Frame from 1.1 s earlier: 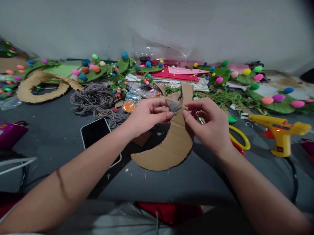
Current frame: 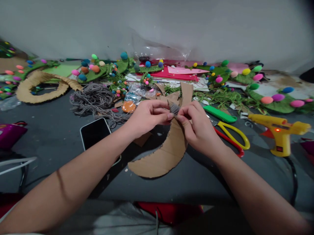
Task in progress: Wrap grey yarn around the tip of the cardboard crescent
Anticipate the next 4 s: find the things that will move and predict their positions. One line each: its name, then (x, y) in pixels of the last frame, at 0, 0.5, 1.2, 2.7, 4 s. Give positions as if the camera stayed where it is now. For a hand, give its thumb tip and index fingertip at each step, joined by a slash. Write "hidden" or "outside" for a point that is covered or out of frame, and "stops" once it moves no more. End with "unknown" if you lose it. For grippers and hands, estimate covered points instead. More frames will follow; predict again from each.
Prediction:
cardboard crescent: (168, 153) (170, 147) (170, 151) (165, 157) (174, 166)
length of grey yarn: (175, 110) (174, 107) (174, 109) (174, 113) (182, 121)
left hand: (178, 117)/(171, 111) (175, 114)/(170, 109) (176, 117)/(171, 113) (176, 120)/(174, 121) (178, 130)/(175, 132)
right hand: (181, 117)/(180, 120) (202, 100)/(204, 103) (180, 119)/(180, 115) (179, 118)/(179, 120) (176, 123)/(170, 101)

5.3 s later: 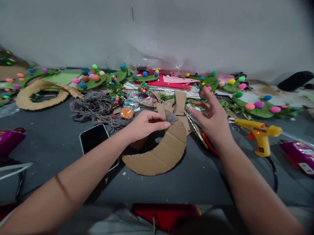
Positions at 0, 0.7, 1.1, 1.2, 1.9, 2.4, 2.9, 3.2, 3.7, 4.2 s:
cardboard crescent: (166, 155) (163, 153) (164, 158) (164, 159) (163, 158) (161, 155) (162, 152) (164, 149) (168, 144) (170, 144)
length of grey yarn: (172, 118) (169, 114) (170, 115) (170, 115) (169, 116) (168, 115) (166, 106) stops
left hand: (172, 126)/(168, 129) (170, 122)/(167, 126) (171, 123)/(169, 126) (171, 124)/(169, 126) (170, 125)/(168, 128) (169, 122)/(167, 127) (168, 115)/(166, 121) stops
right hand: (191, 109)/(194, 98) (173, 122)/(173, 119) (174, 120)/(174, 122) (175, 121)/(175, 122) (174, 122)/(173, 124) (173, 129)/(172, 129) (167, 135)/(166, 113) (172, 139)/(167, 121) (249, 176)/(268, 180) unknown

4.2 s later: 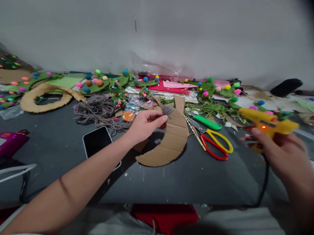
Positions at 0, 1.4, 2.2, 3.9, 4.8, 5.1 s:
cardboard crescent: (170, 146) (165, 141) (164, 141) (165, 145) (167, 157) (167, 160)
yellow hot glue gun: hidden (193, 121) (207, 111) (250, 142) stops
length of grey yarn: (168, 110) (162, 104) (158, 103) (164, 109) (171, 119) (171, 119)
left hand: (169, 119)/(166, 123) (164, 113)/(163, 117) (163, 111)/(160, 116) (166, 117)/(164, 122) (171, 126)/(168, 131) (171, 126)/(169, 131)

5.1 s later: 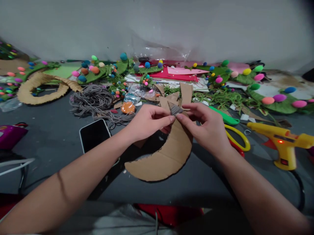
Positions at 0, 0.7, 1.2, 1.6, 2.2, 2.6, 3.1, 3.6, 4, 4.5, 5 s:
cardboard crescent: (171, 158) (171, 159) (173, 159) (172, 159) (170, 158) (171, 156) (170, 157) (170, 155) (170, 150) (169, 153) (166, 154)
length of grey yarn: (176, 110) (176, 110) (176, 110) (176, 111) (177, 112) (176, 112) (175, 112) (176, 112) (172, 107) stops
left hand: (176, 119)/(174, 125) (177, 119)/(175, 124) (177, 119)/(174, 124) (178, 119)/(175, 125) (177, 120)/(175, 125) (176, 119)/(174, 124) (177, 120)/(174, 125) (176, 121)/(172, 126) (173, 116)/(171, 121) (174, 117)/(167, 124) (174, 113)/(167, 123)
right hand: (177, 118)/(181, 108) (177, 116)/(181, 109) (183, 112)/(182, 108) (180, 114)/(181, 109) (183, 113)/(181, 119) (190, 108)/(187, 112) (181, 118)/(181, 118) (200, 103)/(202, 111) (191, 108)/(185, 108) (179, 117)/(178, 114) (176, 117)/(176, 115)

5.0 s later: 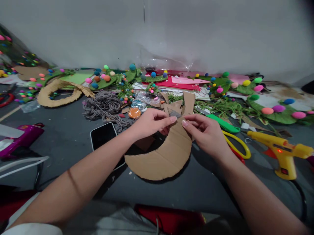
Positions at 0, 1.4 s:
cardboard crescent: (170, 157) (151, 144)
length of grey yarn: (175, 114) (168, 121)
left hand: (178, 119)/(170, 128) (167, 125)/(155, 128)
right hand: (180, 123)/(179, 122) (169, 123)/(172, 127)

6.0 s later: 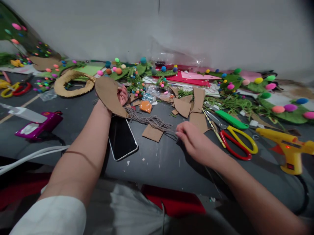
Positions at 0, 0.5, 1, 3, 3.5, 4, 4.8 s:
cardboard crescent: hidden (109, 95) hidden (105, 93) (104, 91) (166, 88) (167, 104)
right hand: (180, 132)/(181, 137) (174, 128)/(175, 131) (195, 121)/(195, 130) (204, 147)/(219, 161) (219, 147)/(236, 164) (185, 131)/(201, 143) (202, 124)/(212, 135)

